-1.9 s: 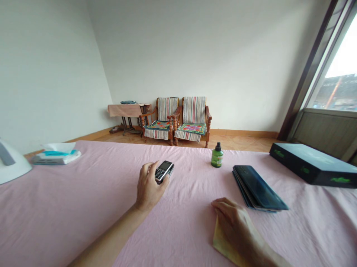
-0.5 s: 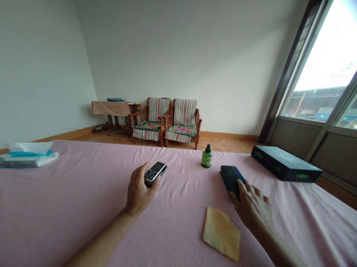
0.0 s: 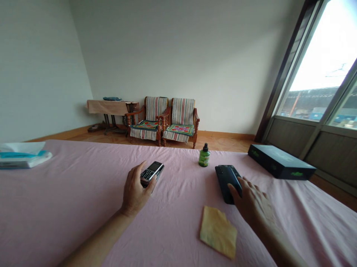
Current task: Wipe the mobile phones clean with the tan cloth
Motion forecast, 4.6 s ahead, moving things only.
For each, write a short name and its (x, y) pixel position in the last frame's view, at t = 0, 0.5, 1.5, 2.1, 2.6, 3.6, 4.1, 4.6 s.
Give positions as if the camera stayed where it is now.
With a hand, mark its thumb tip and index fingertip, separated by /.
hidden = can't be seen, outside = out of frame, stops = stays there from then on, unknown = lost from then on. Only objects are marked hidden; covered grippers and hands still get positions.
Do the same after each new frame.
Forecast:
black smartphone: (227, 183) (218, 186) (212, 183) (215, 177) (208, 180) (164, 190) (163, 193) (163, 190)
left hand: (154, 175)/(147, 163) (154, 175)/(147, 163) (154, 176)/(148, 164) (154, 176)/(149, 164) (155, 177)/(150, 164) (142, 169)/(148, 170) (144, 170)/(149, 178) (145, 170)/(150, 179)
right hand: (232, 185)/(237, 179) (224, 198)/(223, 183) (229, 206)/(211, 187) (218, 189)/(217, 178) (215, 189)/(212, 185) (169, 211)/(167, 196) (170, 217)/(172, 186) (172, 210)/(171, 189)

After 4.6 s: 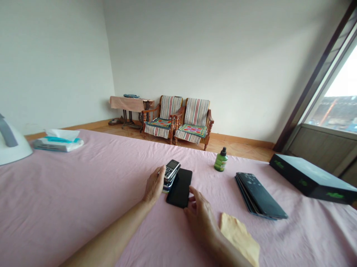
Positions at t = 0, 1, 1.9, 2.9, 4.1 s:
dark smartphone with patterned back: (261, 194) (255, 190) (202, 181) (181, 186) (181, 184)
left hand: (165, 166)/(168, 175) (162, 164)/(165, 165) (166, 166)/(169, 168) (168, 166)/(170, 169) (165, 165)/(166, 166)
right hand: (189, 209)/(187, 188) (252, 196)/(268, 186) (202, 192)/(212, 174) (192, 195)/(188, 181) (251, 198)/(267, 186)

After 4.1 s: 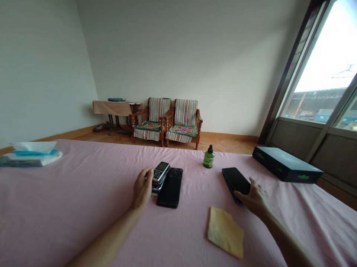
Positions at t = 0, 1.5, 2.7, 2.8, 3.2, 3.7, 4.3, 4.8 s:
black smartphone: (239, 183) (172, 186) (170, 185) (170, 185) (170, 185) (170, 185) hidden hidden
black smartphone: hidden (240, 186) (237, 184) (238, 184) (246, 190) (202, 191) (171, 185) (170, 185)
left hand: (152, 169)/(155, 170) (161, 176)/(164, 168) (157, 173)/(158, 167) stops
right hand: (237, 190)/(250, 177) (181, 189)/(177, 185) (234, 189)/(247, 183) (235, 190)/(249, 181) (242, 190)/(246, 188) (203, 184)/(204, 191) (179, 196)/(176, 183) (204, 188)/(201, 177)

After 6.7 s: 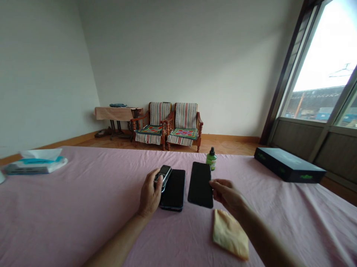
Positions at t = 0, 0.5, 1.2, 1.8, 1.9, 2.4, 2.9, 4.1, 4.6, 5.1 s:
black smartphone: (201, 185) (175, 185) stops
left hand: (160, 177)/(161, 170) (160, 176)/(161, 170) (152, 173)/(156, 169) (157, 174)/(154, 164) (155, 173)/(154, 163) (156, 198)/(170, 165) (156, 199)/(174, 165) (155, 196)/(174, 164) (155, 196)/(173, 163) (153, 195)/(170, 163)
right hand: (206, 181)/(211, 188) (181, 182)/(181, 183) (221, 192)/(216, 192) (218, 203)/(215, 206) stops

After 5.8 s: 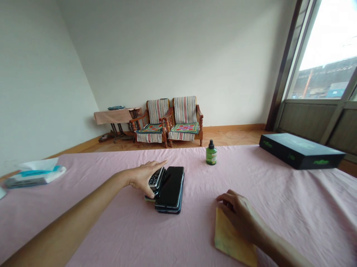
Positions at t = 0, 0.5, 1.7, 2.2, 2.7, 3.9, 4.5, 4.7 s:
tan cloth: (232, 238) (235, 236) (220, 207) (202, 206) (204, 216) (218, 202) (205, 216) (205, 212)
left hand: (152, 199)/(168, 162) (177, 204)/(180, 175) (204, 208)/(203, 214) (196, 200)/(204, 197) (199, 203)/(206, 200) (204, 211)/(200, 202) (201, 205)/(207, 221) (200, 205)/(210, 213)
right hand: (221, 202)/(216, 205) (229, 209)/(228, 206) (222, 192)/(222, 198) (206, 227)/(199, 232) (214, 203)/(214, 203) (218, 192)/(222, 204) (208, 226)/(202, 213) (206, 218)/(207, 219)

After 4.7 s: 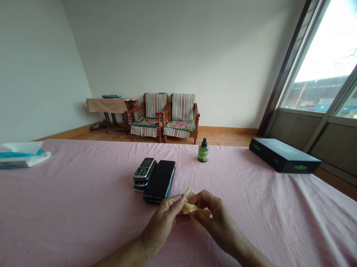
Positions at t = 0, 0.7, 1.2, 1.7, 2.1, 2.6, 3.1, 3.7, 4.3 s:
tan cloth: (191, 204) (190, 202) (197, 203) (194, 213) (187, 220) (195, 217) (196, 215) (194, 214) (193, 216)
left hand: (186, 198)/(195, 205) (189, 199)/(197, 207) (184, 197)/(187, 203) (188, 199)/(190, 211) (189, 200)/(196, 202) (184, 195)/(195, 210) (190, 201)/(191, 213) (190, 201)/(194, 207) (189, 201)/(194, 211)
right hand: (191, 210)/(192, 211) (191, 209)/(189, 208) (213, 185)/(211, 192) (208, 192)/(205, 197) (204, 197)/(200, 196) (198, 197)/(199, 206) (201, 195)/(200, 203) (204, 191)/(203, 191) (204, 157)/(211, 150)

